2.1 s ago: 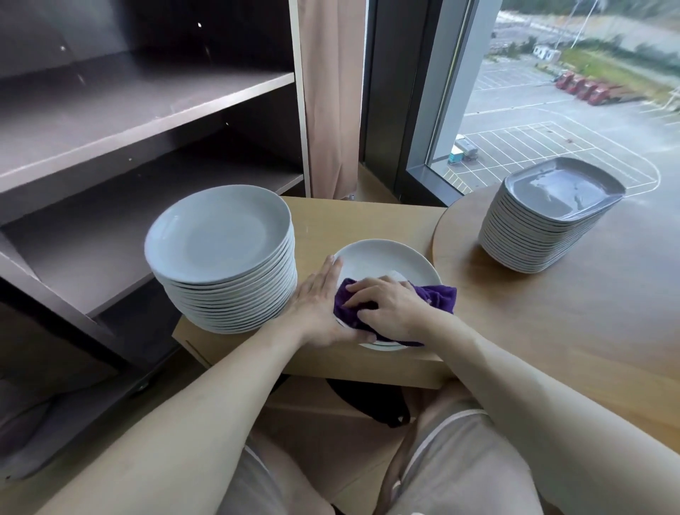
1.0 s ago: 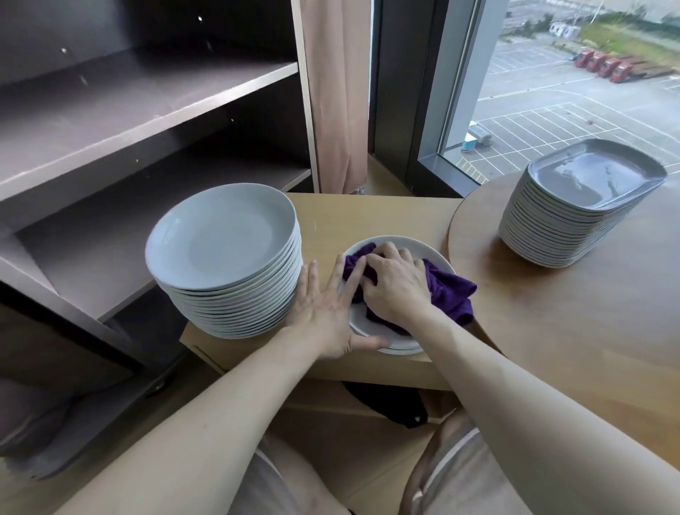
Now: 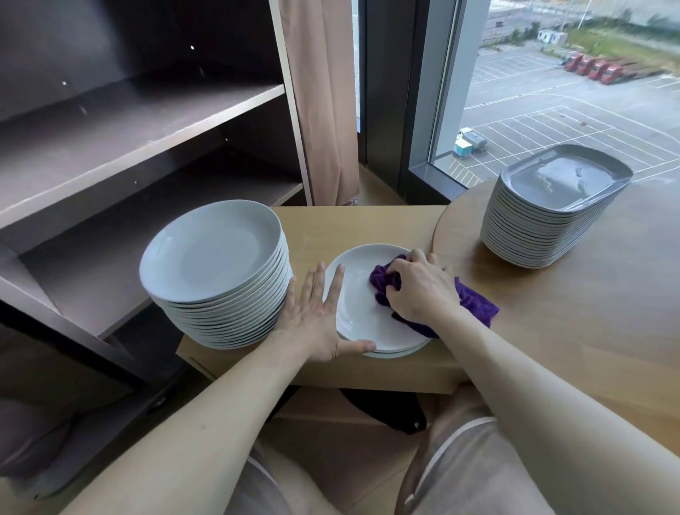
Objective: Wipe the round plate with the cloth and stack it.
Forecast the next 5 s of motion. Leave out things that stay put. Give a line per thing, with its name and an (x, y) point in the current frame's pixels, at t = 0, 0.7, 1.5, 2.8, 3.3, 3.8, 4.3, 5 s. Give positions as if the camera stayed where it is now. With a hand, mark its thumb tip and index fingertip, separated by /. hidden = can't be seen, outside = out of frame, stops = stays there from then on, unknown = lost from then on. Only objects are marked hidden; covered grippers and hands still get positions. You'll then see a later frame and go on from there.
purple cloth: (430, 297) (397, 299) (430, 281) (443, 308) (434, 329) (419, 342) (409, 348) (417, 345)
left hand: (374, 347)/(339, 264) (374, 346)/(336, 262) (373, 347)/(343, 268) (376, 345)/(337, 270) (375, 346)/(336, 271) (374, 339)/(353, 277) (369, 336)/(361, 330) (335, 351)/(349, 352)
right hand: (389, 283)/(389, 270) (339, 285)/(335, 280) (399, 279)/(397, 278) (400, 319)/(402, 294) (385, 328)/(396, 310) (380, 343)/(388, 304) (388, 350)/(391, 317) (405, 340)/(410, 314)

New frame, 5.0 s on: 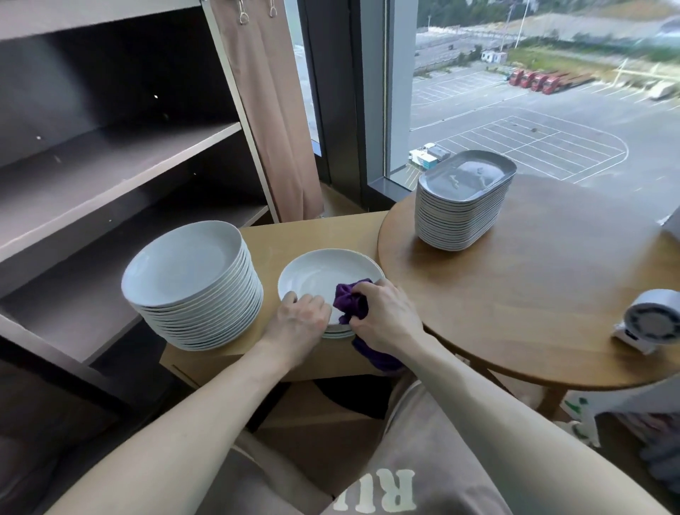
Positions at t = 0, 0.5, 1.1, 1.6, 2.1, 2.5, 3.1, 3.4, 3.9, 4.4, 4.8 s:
purple cloth: (361, 319) (365, 300) (357, 297) (352, 307) (359, 314) (365, 306) (357, 315) (351, 301) (376, 271) (376, 316) (355, 317)
round white plate: (330, 288) (313, 263) (224, 205) (169, 252) (178, 260) stops
left hand: (297, 335)/(308, 333) (287, 287)/(293, 299) (212, 253)/(217, 250) (171, 290)/(175, 282) (202, 283)/(196, 290) (275, 326)/(272, 293) (335, 326)/(299, 267) (335, 329)/(294, 267) (336, 328)/(291, 267) (334, 325)/(297, 266) (334, 327)/(297, 267)
right hand: (351, 315)/(355, 295) (355, 301)/(361, 283) (347, 303)/(352, 272) (346, 310)/(346, 277) (351, 315)/(351, 284) (353, 304)/(349, 279) (337, 321)/(323, 318) (311, 310)/(299, 301) (351, 275)/(347, 266) (349, 311)/(339, 316) (319, 313)/(307, 316)

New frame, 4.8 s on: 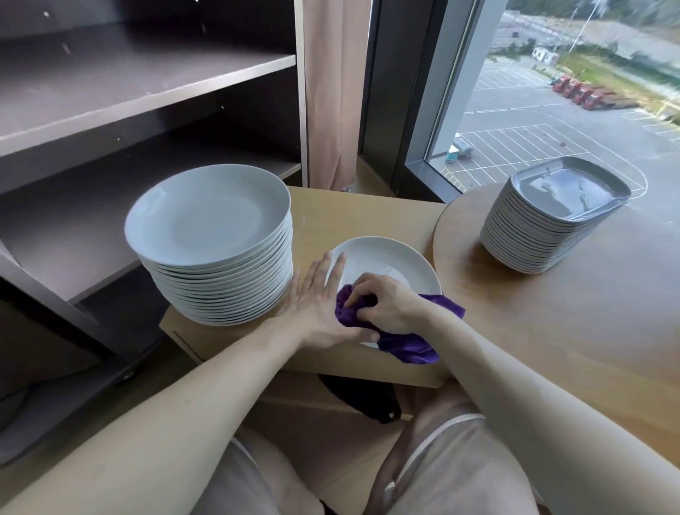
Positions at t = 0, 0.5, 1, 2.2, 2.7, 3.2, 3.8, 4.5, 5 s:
purple cloth: (402, 327) (412, 275) (435, 334) (423, 282) (413, 328) (397, 298) (445, 322) (398, 305) (414, 300)
right hand: (358, 312)/(345, 314) (382, 258)/(375, 252) (399, 317)/(388, 319) (380, 258)/(389, 253) (362, 315)/(371, 310) (341, 270)/(349, 271) (411, 301)/(410, 303) (340, 283)/(349, 279) (371, 272)/(381, 269)

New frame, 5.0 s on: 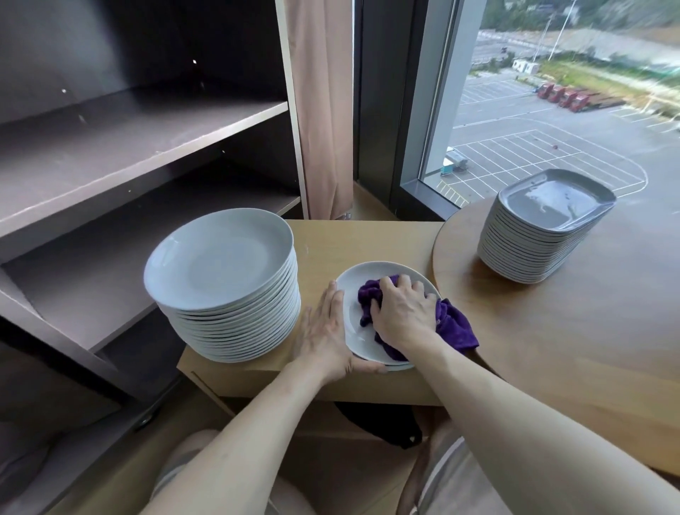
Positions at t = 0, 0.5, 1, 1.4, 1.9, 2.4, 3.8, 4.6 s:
purple cloth: (419, 319) (405, 354) (417, 363) (427, 351) (430, 347) (425, 350) (426, 343) (418, 353)
round white plate: (388, 313) (388, 313) (388, 313) (387, 314) (387, 314) (392, 313) (317, 225) (213, 237)
left hand: (391, 367)/(341, 283) (392, 365)/(344, 284) (384, 360)/(364, 307) (387, 352)/(366, 349) (352, 376)/(357, 374) (371, 361)/(372, 363) (277, 275)/(295, 277) (210, 276)/(208, 272)
right hand: (375, 295)/(384, 291) (390, 345)/(409, 331) (407, 353)/(415, 331) (421, 337)/(428, 316) (422, 333)/(432, 313) (419, 337)/(429, 319) (417, 331)/(427, 303) (412, 341)/(419, 314)

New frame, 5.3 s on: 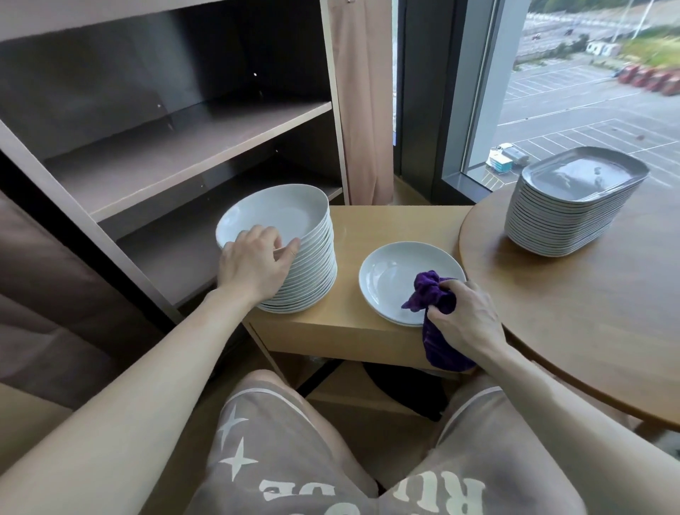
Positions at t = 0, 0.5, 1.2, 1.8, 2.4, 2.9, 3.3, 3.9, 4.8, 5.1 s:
purple cloth: (438, 316) (436, 326) (420, 289) (459, 293) (435, 300) (443, 271) (483, 291) (443, 301) (471, 287) (450, 311)
left hand: (296, 237)/(277, 251) (402, 320)/(369, 260) (403, 321)/(362, 255) (400, 320)/(361, 256) (403, 320)/(362, 254) (402, 321)/(364, 260) stops
right hand: (431, 306)/(436, 288) (426, 305)/(427, 304) (388, 277)/(372, 273) (420, 285)/(435, 294) (381, 292)/(377, 299) (391, 265)/(391, 256) (442, 287)/(438, 289) (385, 296)/(387, 299) (431, 278)/(429, 276) (409, 303)/(404, 304)

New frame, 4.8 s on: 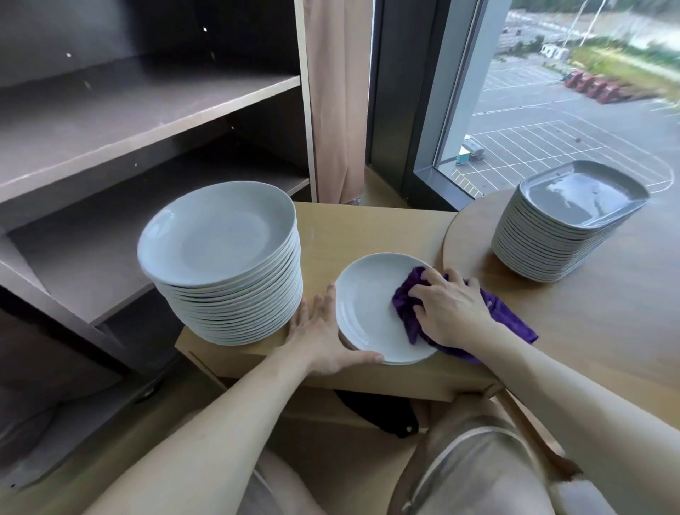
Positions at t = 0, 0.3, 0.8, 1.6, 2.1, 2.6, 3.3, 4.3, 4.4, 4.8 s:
purple cloth: (457, 314) (435, 345) (408, 306) (457, 345) (404, 330) (404, 346) (443, 359) (441, 358) (440, 359) (442, 341)
round white plate: (390, 307) (390, 307) (390, 307) (390, 307) (390, 307) (390, 307) (394, 309) (395, 306) (397, 303) (391, 243)
left hand: (383, 356)/(331, 281) (384, 356)/(331, 281) (385, 355)/(330, 280) (384, 356)/(327, 281) (383, 367)/(330, 283) (365, 358)/(329, 284) (388, 358)/(382, 347) (346, 345)/(363, 343) (331, 337)/(352, 346) (355, 268)/(354, 292)
right hand: (413, 301)/(409, 297) (388, 333)/(382, 334) (351, 295)/(353, 289) (416, 332)/(407, 329) (351, 312)/(346, 304) (361, 344)/(363, 324) (424, 350)/(422, 326) (427, 347)/(426, 329) (426, 347)/(424, 329) (434, 326)/(434, 304)

